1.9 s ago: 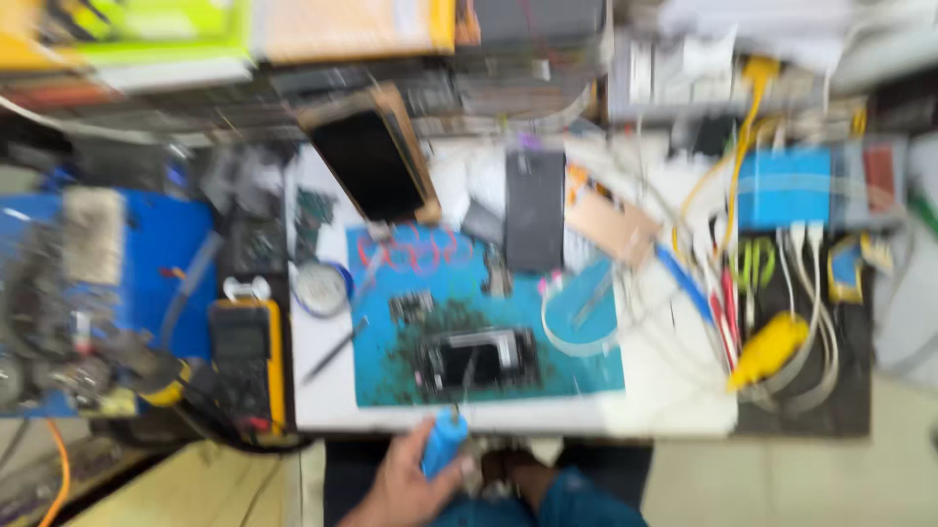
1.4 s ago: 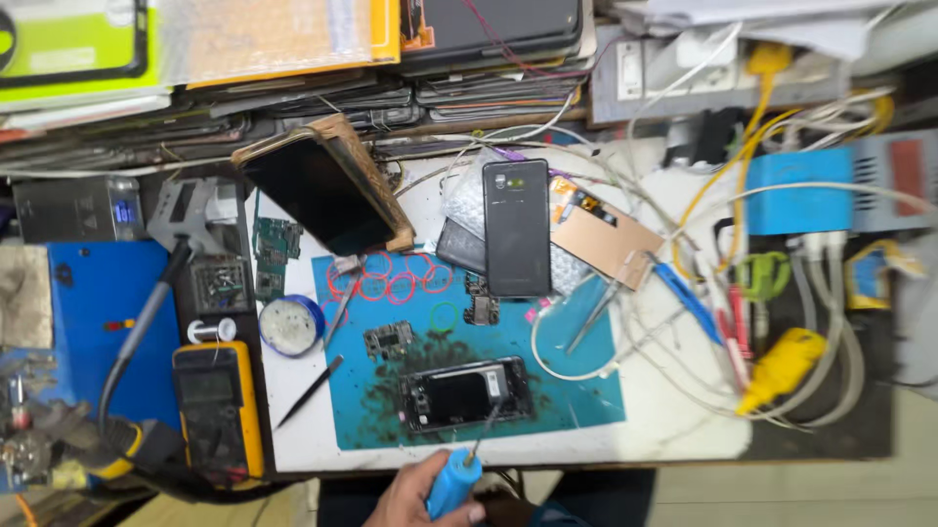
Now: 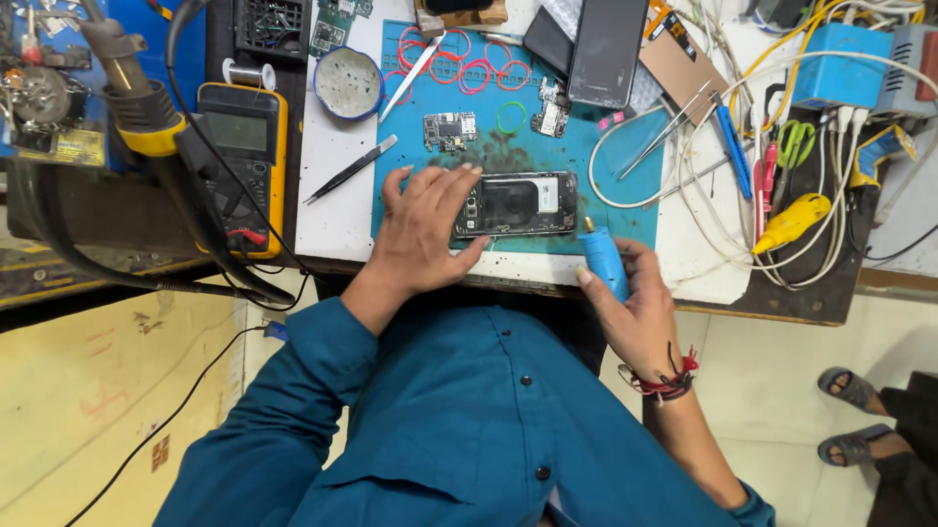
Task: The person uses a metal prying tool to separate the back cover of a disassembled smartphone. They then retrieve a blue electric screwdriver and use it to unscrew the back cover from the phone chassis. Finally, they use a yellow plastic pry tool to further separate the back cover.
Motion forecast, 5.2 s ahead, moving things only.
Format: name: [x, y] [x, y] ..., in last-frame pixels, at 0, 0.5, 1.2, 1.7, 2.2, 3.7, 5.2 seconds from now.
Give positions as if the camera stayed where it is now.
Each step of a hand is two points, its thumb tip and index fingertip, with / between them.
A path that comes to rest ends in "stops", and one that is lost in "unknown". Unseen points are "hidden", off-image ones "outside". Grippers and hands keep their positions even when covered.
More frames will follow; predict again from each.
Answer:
light blue electric screwdriver: [604, 263] [595, 263] [557, 264] [497, 279] [503, 279] [506, 281] [500, 320]
flat blue-handled blade tool: [733, 149] [733, 149] [733, 149] [733, 141] [748, 128] [581, 240] hidden
left hand: [483, 243]/[474, 171] [497, 254]/[484, 201] [541, 266]/[546, 217] [525, 258]/[523, 224] [534, 265]/[531, 226] [525, 287]/[512, 244] [522, 295]/[544, 301]
right hand: [582, 273]/[607, 243] [580, 271]/[607, 246] [557, 289]/[573, 249] [732, 149]/[748, 132] [745, 123]/[733, 109] [605, 229]/[609, 227] [649, 212]/[653, 231]

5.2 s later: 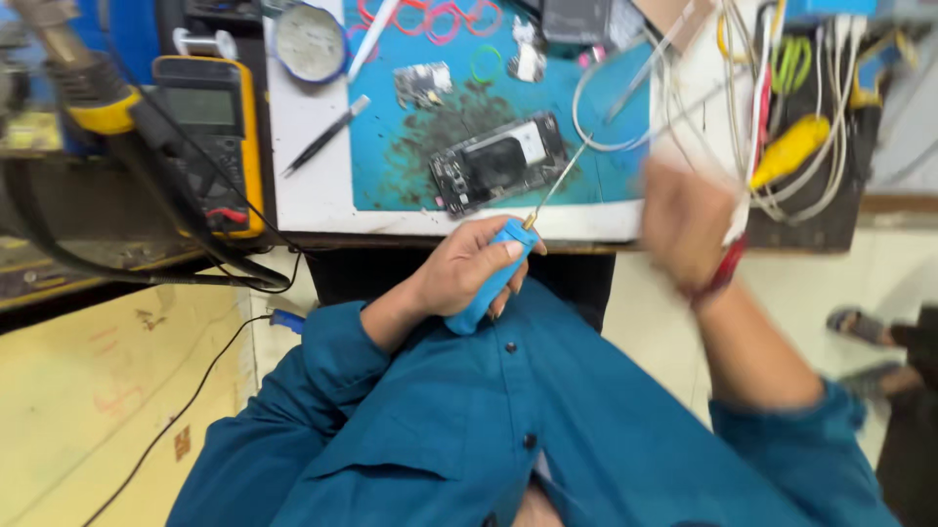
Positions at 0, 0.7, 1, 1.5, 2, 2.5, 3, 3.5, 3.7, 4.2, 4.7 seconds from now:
light blue electric screwdriver: [492, 274] [475, 290] [486, 278] [510, 266] [546, 224] [609, 239] [614, 233] [635, 217] [632, 213] [631, 217] [622, 226]
flat blue-handled blade tool: hidden hidden [717, 79] [719, 89] [722, 100] stops
left hand: [512, 245]/[536, 251] [476, 230]/[507, 274] [490, 226]/[526, 257] [525, 266]/[524, 270] [540, 232]/[533, 175] [518, 210]/[509, 141] [486, 210]/[503, 164] [545, 247]/[540, 174] stops
right hand: [634, 143]/[641, 166] [616, 164]/[603, 166] [688, 83]/[718, 47] [800, 32]/[744, 34] [532, 249]/[544, 203] [586, 241]/[614, 217] [587, 236]/[625, 208] [617, 231]/[639, 196] [617, 228]/[635, 192] [618, 232]/[633, 196] [612, 237]/[629, 205]

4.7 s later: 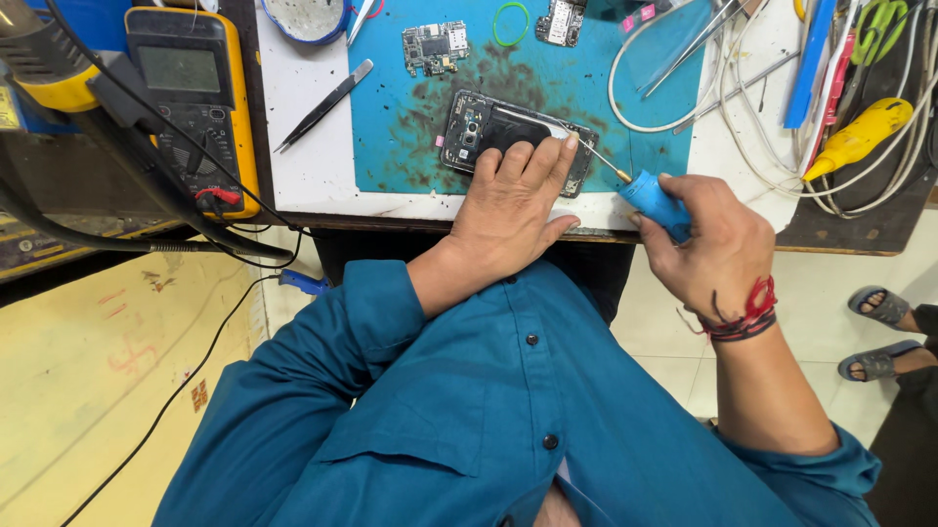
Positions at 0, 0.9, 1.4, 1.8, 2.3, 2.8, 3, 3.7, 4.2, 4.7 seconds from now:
light blue electric screwdriver: [657, 205] [641, 211] [628, 215] [625, 221] [611, 232] [605, 233] [618, 231] [597, 223] [582, 223] [577, 222]
left hand: [572, 223]/[569, 136] [571, 225]/[567, 137] [565, 229]/[565, 140] [562, 230]/[564, 146] [560, 233]/[562, 149] [560, 241]/[568, 156] [515, 196]/[510, 88] [523, 198]/[524, 148] [506, 206]/[521, 151] [501, 203]/[521, 152]
right hand: [643, 217]/[667, 182] [625, 223]/[651, 190] [611, 226]/[640, 193] [604, 227]/[636, 198] [594, 237]/[624, 211] [583, 236]/[617, 214] [592, 230]/[636, 209] [576, 227]/[609, 201] [565, 232]/[596, 204] [562, 234]/[591, 202]

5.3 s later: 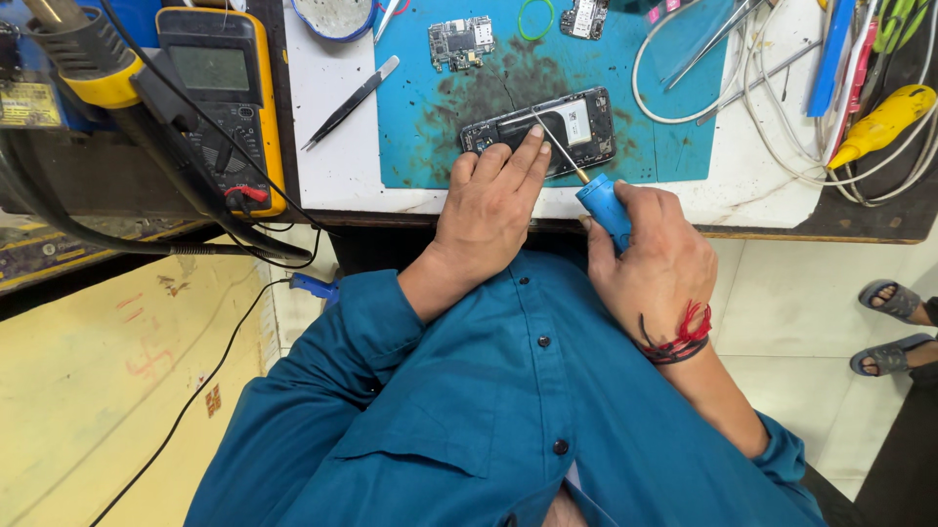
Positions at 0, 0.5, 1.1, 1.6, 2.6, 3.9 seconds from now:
light blue electric screwdriver: [607, 211] [610, 210] [610, 210] [602, 210] [567, 204] [607, 179]
left hand: [521, 196]/[542, 141] [520, 202]/[542, 145] [520, 197]/[542, 144] [529, 194]/[543, 147] [507, 202]/[450, 102] [546, 183]/[544, 116]
right hand: [594, 223]/[618, 187] [597, 224]/[622, 185] [600, 223]/[622, 185] [593, 225]/[614, 184] [557, 220]/[579, 182] [585, 189]/[617, 155]

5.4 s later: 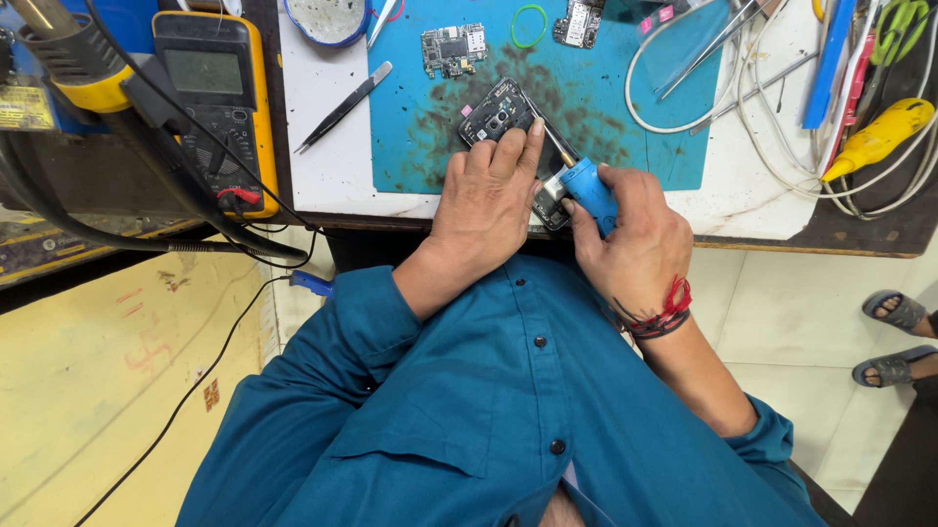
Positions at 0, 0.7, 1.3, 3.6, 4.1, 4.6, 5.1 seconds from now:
light blue electric screwdriver: [591, 195] [585, 192] [581, 188] [552, 210] [595, 227] [620, 224] [623, 227]
right hand: [573, 206]/[603, 172] [570, 202]/[598, 169] [570, 200]/[592, 162] [541, 224]/[556, 193] [573, 234]/[600, 200] [598, 230]/[629, 200] [604, 231]/[631, 202]

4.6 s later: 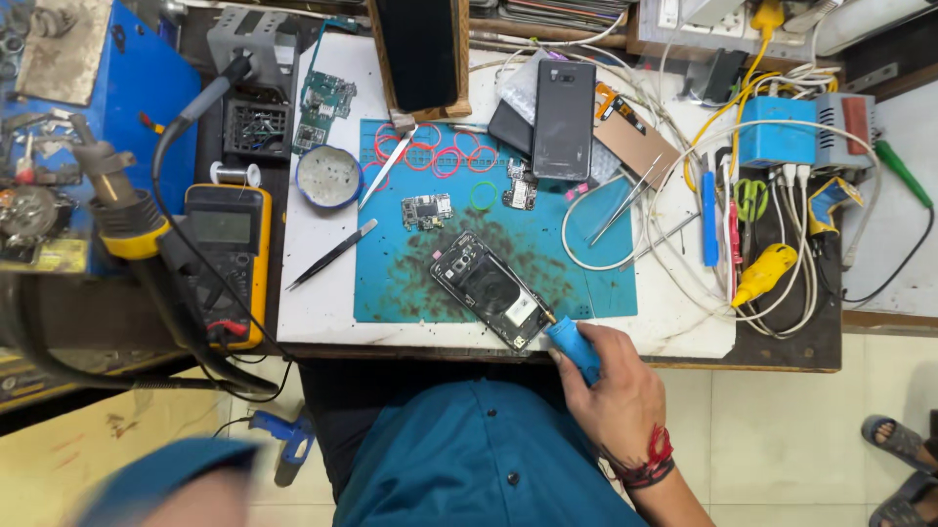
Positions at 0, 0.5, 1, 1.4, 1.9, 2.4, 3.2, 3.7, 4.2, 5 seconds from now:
light blue electric screwdriver: [576, 350] [579, 352] [574, 349] [567, 340] [554, 323] [547, 325] [534, 361] [561, 386] [589, 413] [622, 398]
right hand: [557, 356]/[581, 328] [563, 356]/[582, 330] [560, 355]/[578, 326] [554, 349]/[570, 317] [543, 333]/[558, 300] [536, 333]/[551, 301] [525, 374]/[537, 340] [554, 400]/[564, 366] [583, 426]/[593, 392] [598, 399]/[628, 374]

